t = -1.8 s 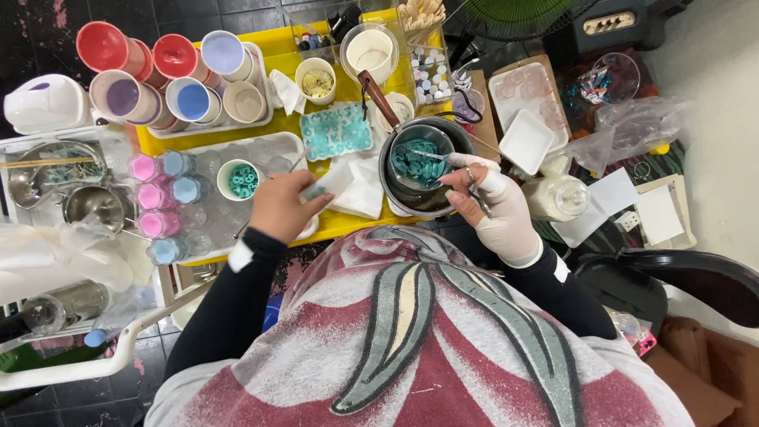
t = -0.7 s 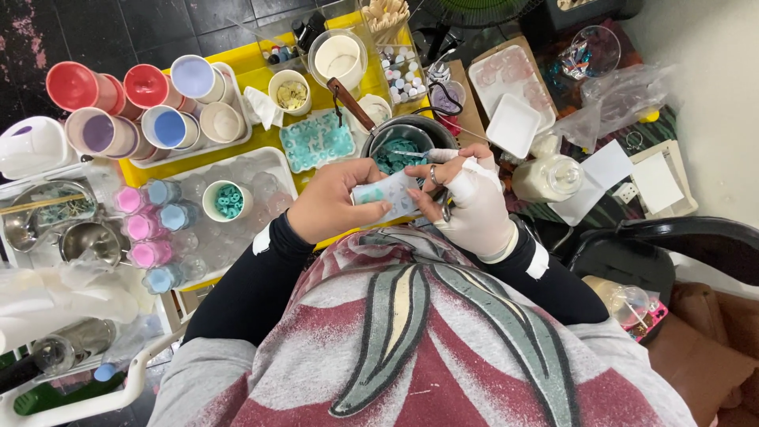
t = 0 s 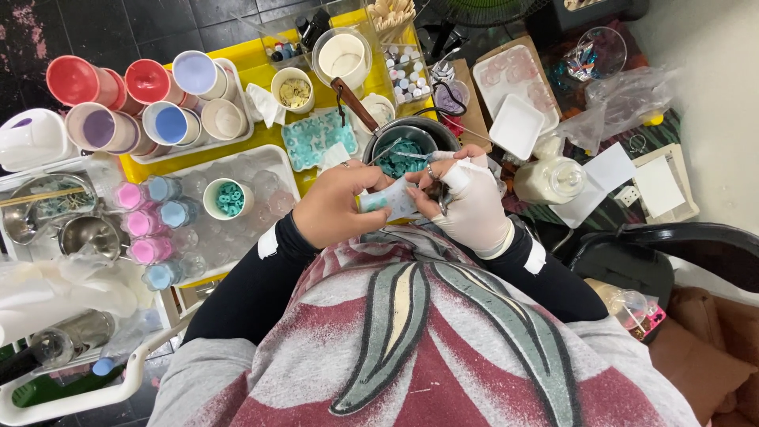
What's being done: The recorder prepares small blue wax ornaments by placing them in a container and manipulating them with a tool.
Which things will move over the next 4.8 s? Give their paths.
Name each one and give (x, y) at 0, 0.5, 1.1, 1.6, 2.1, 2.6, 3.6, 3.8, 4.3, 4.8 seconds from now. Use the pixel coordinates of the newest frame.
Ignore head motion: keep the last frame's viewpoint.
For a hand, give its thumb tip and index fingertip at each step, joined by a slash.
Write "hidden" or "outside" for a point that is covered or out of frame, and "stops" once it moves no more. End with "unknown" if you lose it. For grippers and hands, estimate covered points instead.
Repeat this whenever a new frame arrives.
translucent silicone number mold: (389, 199) (388, 200) (369, 195) (378, 183) stops
small metal scissors: (436, 187) (438, 184) (437, 158) (439, 157) (430, 168) (430, 170) (428, 190) (431, 189) (426, 193) (453, 158)
left hand: (387, 213)/(388, 198) (385, 211)/(382, 197) (365, 204)/(354, 199) (372, 191)/(367, 182) (366, 182)/(372, 173) (372, 181)/(380, 170) (373, 180)/(377, 173) (374, 181)/(376, 176) (375, 181)/(383, 172) (367, 182)/(375, 173)
right hand: (413, 193)/(425, 188) (415, 187)/(422, 181) (434, 150)/(424, 143) (426, 147)/(428, 143) (426, 164)/(421, 152) (418, 162)/(422, 154) (410, 180)/(416, 172) (406, 187)/(417, 175) (410, 180)/(417, 177) (429, 159)/(449, 158)

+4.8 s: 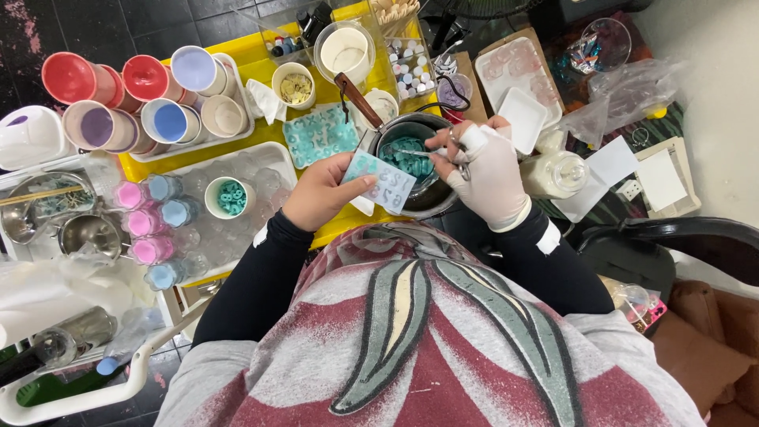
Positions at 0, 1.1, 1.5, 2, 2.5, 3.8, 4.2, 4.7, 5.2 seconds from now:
small metal scissors: (458, 157) (445, 160) (440, 182) (446, 177) (442, 176) (444, 162) stops
right hand: (434, 159)/(454, 157) (419, 157)/(445, 159) (414, 177)/(429, 172) (422, 174)/(434, 163) (418, 169)/(434, 164) (416, 176)/(440, 168) (416, 175)/(437, 167) stops

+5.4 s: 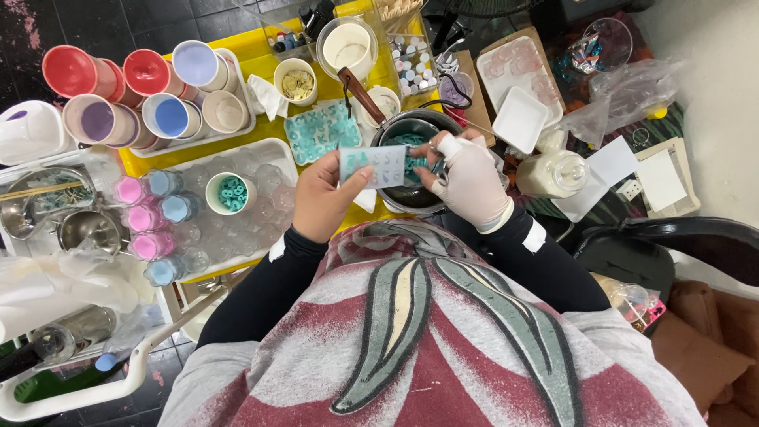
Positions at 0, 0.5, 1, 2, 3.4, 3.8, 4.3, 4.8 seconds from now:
translucent silicone number mold: (372, 167) (365, 169) (371, 170) (375, 171) (397, 177) stops
small metal scissors: (438, 163) (431, 161) (451, 158) (440, 162) (432, 192) stops
left hand: (368, 173)/(367, 161) (358, 172)/(359, 160) (364, 173)/(366, 159) (369, 174)/(372, 163) (408, 192)/(400, 184) (404, 190)/(390, 181) (404, 192)/(398, 182) (404, 194)/(398, 183)
right hand: (420, 171)/(432, 162) (419, 157)/(424, 155) (432, 156)/(439, 155) (428, 146)/(437, 144) (419, 176)/(416, 164) (411, 183)/(419, 169) (419, 180)/(419, 162) (416, 182)/(416, 169)

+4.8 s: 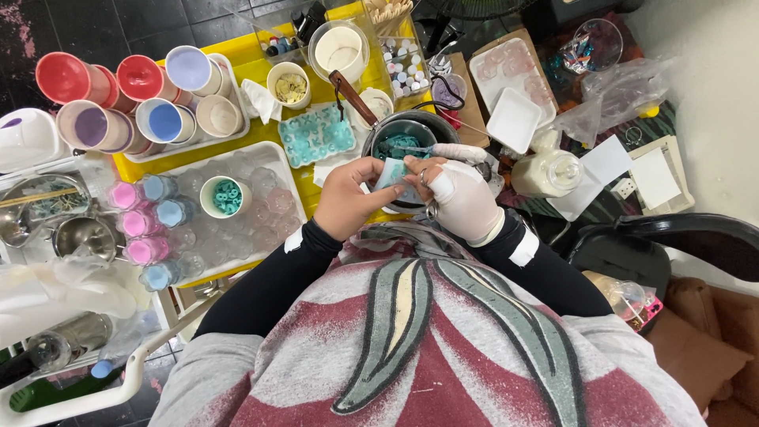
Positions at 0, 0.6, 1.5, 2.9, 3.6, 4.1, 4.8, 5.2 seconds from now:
translucent silicone number mold: (391, 176) (393, 175) (401, 180) (337, 191) stops
small metal scissors: (428, 193) (426, 196) (463, 167) (464, 167) (470, 190) (444, 227) (448, 215) (461, 200)
thin metal carving tool: hidden hidden hidden (365, 179) (374, 165) (380, 154) (397, 160) (384, 152)
small teal wax ornament: hidden hidden (415, 158) (401, 179) (394, 197) (403, 211) (406, 207) (419, 189)
left hand: (401, 193)/(394, 182) (399, 189)/(394, 178) (394, 187)/(389, 178) (359, 180)/(355, 159) (393, 208)/(398, 190) (397, 220)/(399, 204) (401, 205)/(411, 202) (402, 182)/(412, 187)
right hand: (412, 181)/(412, 168) (427, 173)/(409, 162) (429, 162)/(452, 164) (416, 180)/(444, 165) (414, 207)/(456, 180) (401, 212)/(428, 214) (401, 217)/(439, 208) (413, 199)/(443, 186)

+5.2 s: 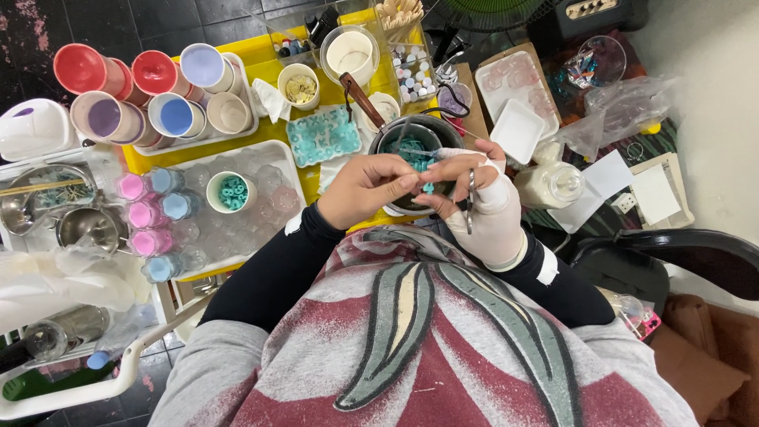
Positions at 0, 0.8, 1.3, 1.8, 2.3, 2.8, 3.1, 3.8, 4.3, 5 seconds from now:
translucent silicone number mold: (342, 189) (342, 189) (342, 189) (342, 189) (342, 189) (342, 189) (342, 189) (342, 189) (332, 199) (406, 162)
small metal scissors: (470, 200) (456, 203) (446, 188) (440, 177) (448, 181) (460, 195) (457, 197) (449, 195) (448, 191) (473, 166)
thin metal carving tool: (394, 151) (378, 153) (264, 186) (176, 210) (247, 189) (305, 172) (306, 172) (306, 183) (321, 172) (353, 147)
left hand: (410, 181)/(420, 186) (405, 187)/(400, 194) (300, 183)/(294, 182) (228, 189)/(218, 190) (312, 188)/(298, 182) (349, 202)/(322, 175) (350, 204)/(326, 178) (340, 209)/(334, 184) (333, 206)/(321, 189) (391, 175)/(392, 155)
right hand: (421, 198)/(453, 185) (417, 192)/(439, 192) (412, 184)/(438, 186) (410, 176)/(427, 175) (412, 179)/(435, 181) (427, 194)/(450, 195) (425, 195)/(448, 194) (419, 195)/(441, 191) (419, 186)/(438, 187) (428, 170)/(457, 162)

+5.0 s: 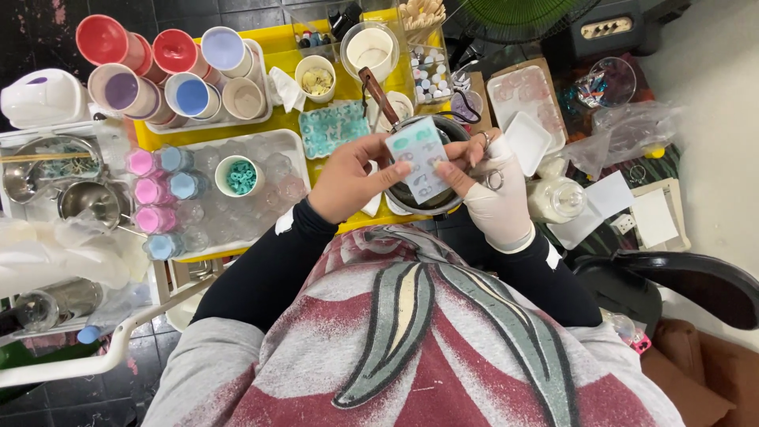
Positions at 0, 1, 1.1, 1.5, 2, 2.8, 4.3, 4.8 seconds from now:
translucent silicone number mold: (420, 159) (412, 176) (409, 177) (413, 174) (416, 178) (403, 176) (412, 178) (418, 178)
small metal scissors: (489, 166) (472, 170) (472, 169) (457, 177) (453, 178) (451, 172) (470, 174) (455, 181)
thin metal carving tool: (370, 140) (384, 146) (381, 146) (388, 146) (382, 147) (374, 147) (383, 148) (386, 149)
left hand: (405, 170)/(408, 151) (410, 169)/(406, 168) (408, 168)/(404, 169) (417, 171)/(405, 172) (421, 176)/(399, 184) (403, 169)/(389, 178) (416, 171)/(405, 174) (418, 178)/(405, 177)
right hand: (443, 167)/(472, 162) (439, 169)/(463, 168) (439, 169)/(465, 170) (431, 169)/(455, 167) (431, 171)/(452, 166) (438, 163)/(446, 158) (446, 164)/(461, 166) (433, 172)/(444, 161)

